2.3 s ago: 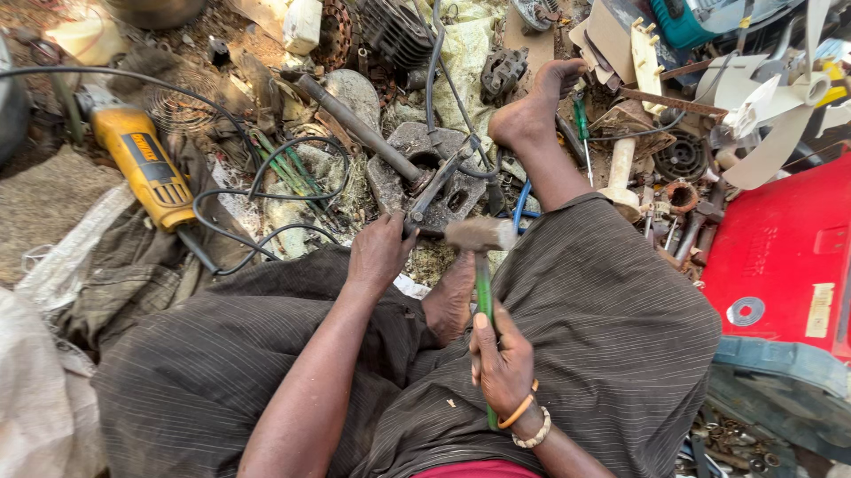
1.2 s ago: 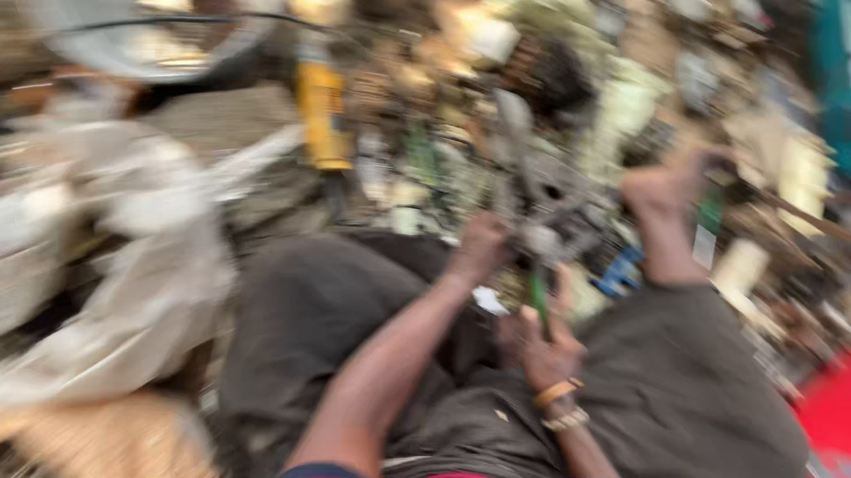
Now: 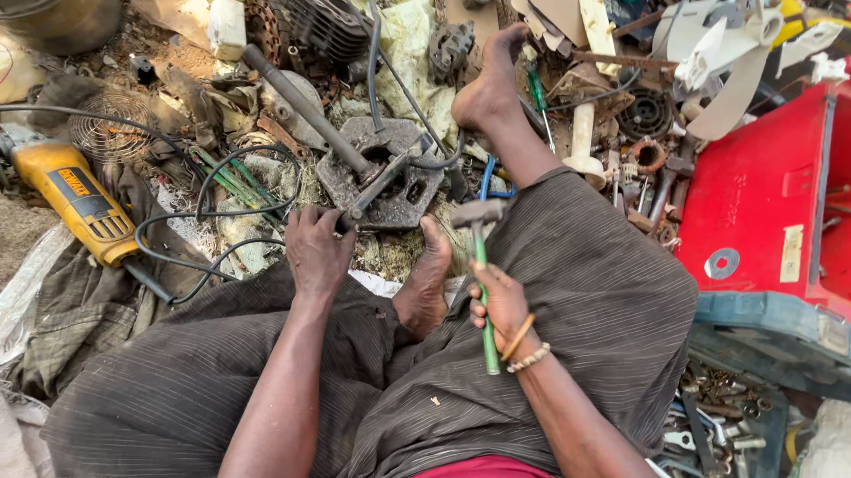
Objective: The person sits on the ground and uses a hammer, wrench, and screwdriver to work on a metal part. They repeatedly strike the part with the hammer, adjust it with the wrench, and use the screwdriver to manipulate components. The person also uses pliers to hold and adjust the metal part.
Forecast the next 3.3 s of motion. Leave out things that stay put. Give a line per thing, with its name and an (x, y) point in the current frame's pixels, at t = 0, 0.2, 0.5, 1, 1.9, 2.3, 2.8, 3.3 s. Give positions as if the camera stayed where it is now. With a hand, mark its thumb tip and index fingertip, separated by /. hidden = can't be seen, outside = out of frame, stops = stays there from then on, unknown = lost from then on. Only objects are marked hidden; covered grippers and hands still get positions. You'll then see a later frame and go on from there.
green-handled hammer: (480, 259) (472, 274) (464, 282) (462, 290) stops
left hand: (350, 229)/(340, 219) (358, 233)/(346, 223) (358, 235)/(348, 225) (370, 238)/(355, 234) (263, 68)/(256, 85) (283, 72)/(231, 62) (303, 161)/(310, 179) (381, 231)/(356, 217)
right hand: (479, 267)/(467, 263) (464, 278)/(458, 275) (455, 309)/(472, 275) (533, 56)/(526, 52) (513, 78)/(520, 72) (453, 267)/(458, 247) (444, 345)/(448, 324) (442, 390)/(440, 368)

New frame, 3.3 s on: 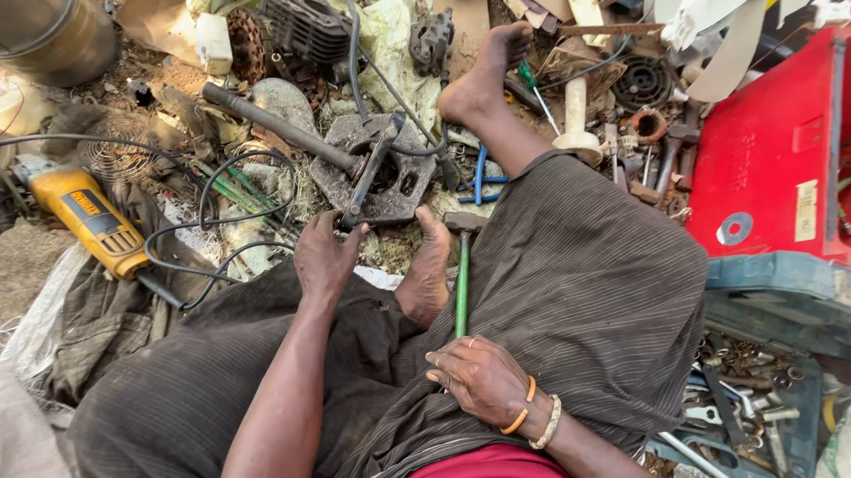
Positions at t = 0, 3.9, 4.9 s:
metal shaft with cross bracket: (324, 151) hidden (306, 159)
left hand: (365, 229)/(339, 218) (339, 237)/(328, 236) (340, 236)/(320, 225)
right hand: (432, 378)/(430, 357) (677, 389)/(680, 398) (594, 293)/(594, 291)

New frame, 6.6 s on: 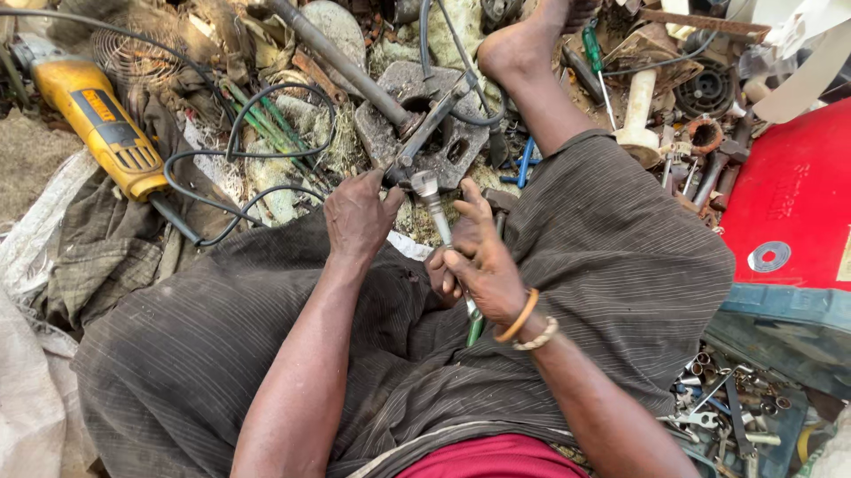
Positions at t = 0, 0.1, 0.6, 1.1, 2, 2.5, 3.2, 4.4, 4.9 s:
metal shaft with cross bracket: (379, 98) (379, 100) (378, 104) (380, 106) (364, 98) (370, 101) (377, 107) (365, 106) (360, 104)
silver ring wrench: (445, 236) (445, 230) (423, 226) (427, 218) (397, 110) (503, 151) (478, 170) (446, 167) (476, 128)
left hand: (396, 191)/(386, 189) (397, 191)/(384, 192) (398, 190)/(383, 193) (396, 185)/(384, 193) (394, 186)/(386, 182) (416, 171)/(412, 155) (421, 180)/(407, 176) (419, 176)/(412, 167) (415, 176)/(408, 169)
right hand: (448, 253)/(466, 199) (445, 240)/(441, 217) (423, 224)/(415, 212) (425, 220)/(413, 220) (397, 97)/(420, 91) (493, 131)/(482, 169) (480, 151)/(466, 158) (457, 124)/(440, 146) (474, 129)/(482, 147)

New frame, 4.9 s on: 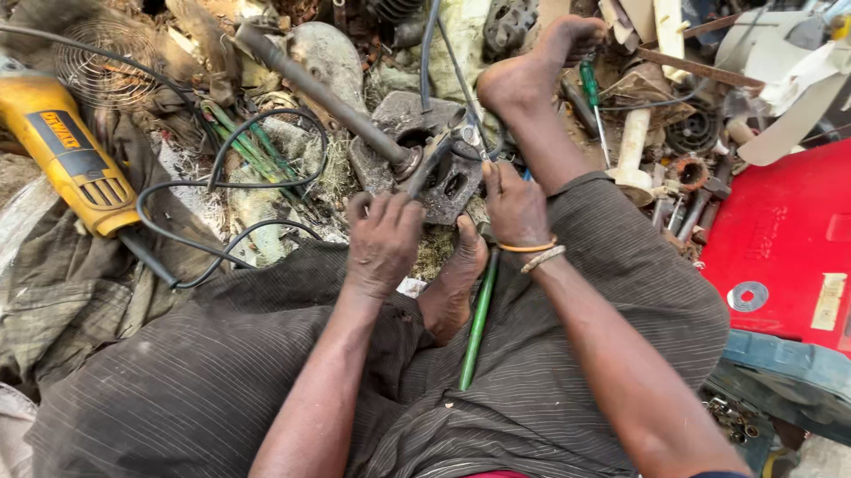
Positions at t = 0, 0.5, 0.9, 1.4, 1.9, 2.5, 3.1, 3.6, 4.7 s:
metal shaft with cross bracket: (370, 134) (361, 121) (365, 115) (337, 113) (386, 96) (365, 140) (356, 146) (355, 133) (371, 113)
silver ring wrench: (487, 162) (489, 157) (512, 66) (497, 48) (421, 146) (457, 180) (515, 109) (517, 136) (530, 126)
left hand: (424, 212)/(417, 205) (404, 202)/(394, 189) (393, 198)/(385, 184) (402, 198)/(393, 184) (406, 203)/(396, 184) (427, 206)/(411, 194) (428, 201)/(410, 193) (419, 202)/(404, 187) (409, 142)/(390, 165)
right hand: (485, 164)/(490, 181) (497, 192)/(503, 155) (546, 7)/outside outside (334, 173)/(333, 163) (454, 262)/(440, 248) (589, 109)/(583, 98) (594, 148)/(585, 133) (622, 124)/(607, 118)

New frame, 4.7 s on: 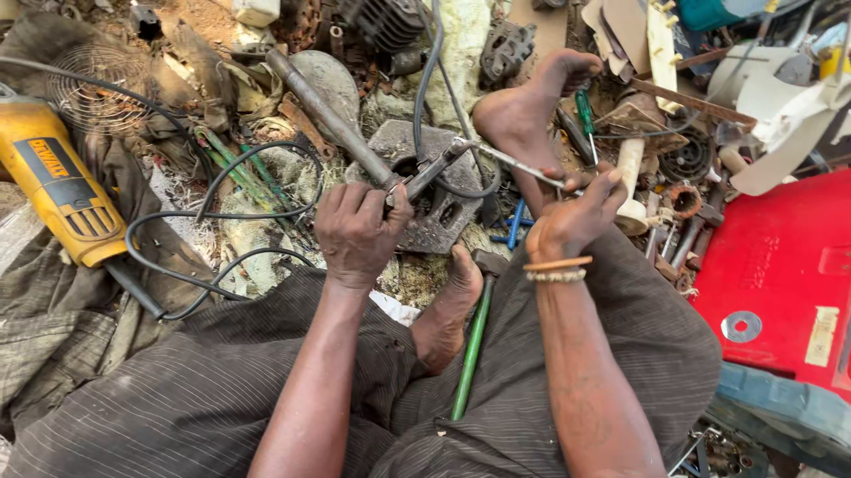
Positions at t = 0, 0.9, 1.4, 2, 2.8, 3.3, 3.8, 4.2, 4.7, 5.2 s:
metal shaft with cross bracket: (364, 157) (367, 140) (379, 156) (375, 150) (372, 144) (380, 189) (383, 153) (396, 152) (394, 151) (389, 155)
silver ring wrench: (525, 167) (431, 170) (503, 222) (499, 116) (529, 194) (528, 205) (526, 220) (474, 100) (501, 227) (549, 141)
left hand: (402, 186)/(382, 208) (399, 201)/(384, 199) (409, 202)/(388, 217) (402, 198)/(391, 206) (404, 193)/(391, 209) (415, 224)/(414, 229) (410, 207)/(393, 220) (424, 210)/(404, 218) (411, 203)/(396, 211) (408, 202)/(392, 219)
right hand: (618, 172)/(603, 163) (338, 225)/(351, 214) (523, 279)/(524, 281) (520, 29)/(526, 38) (587, 63)/(578, 62) (360, 125)/(380, 117) (560, 260)/(558, 250) (449, 12)/(444, 36) (494, 283)/(494, 271) (597, 120)/(582, 115)

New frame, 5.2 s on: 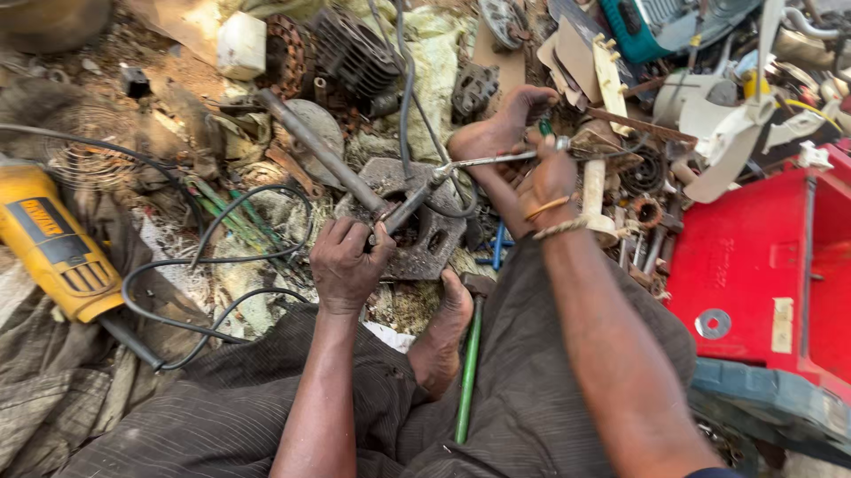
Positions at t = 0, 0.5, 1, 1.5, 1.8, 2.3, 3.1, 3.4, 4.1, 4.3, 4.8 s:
metal shaft with cross bracket: (356, 186) (365, 178) (371, 183) (355, 185) (360, 178) (364, 190) (352, 180) (346, 189) (397, 150) (396, 155) (405, 148)
silver ring wrench: (503, 158) (505, 171) (498, 177) (512, 175) (514, 176) (508, 166) (508, 233) (513, 252) (562, 159) (543, 154) (454, 179)
left hand: (379, 227)/(366, 245) (368, 244)/(349, 240) (371, 272)/(362, 245) (371, 272)/(361, 246) (373, 272)/(363, 245) (373, 270)/(361, 240) (365, 253)/(349, 225) (383, 209)/(367, 203) (428, 88)/(386, 85) (429, 79)/(390, 65) (445, 76)/(403, 45)
right hand: (542, 135)/(529, 132) (556, 157)/(539, 164) (551, 158)/(528, 157) (567, 158)/(554, 153) (570, 161)/(553, 163) (553, 167)/(541, 169) (528, 183)/(518, 189) (516, 189)/(497, 195) (595, 179)/(575, 191) (551, 189)/(563, 168) (475, 208)/(467, 216)

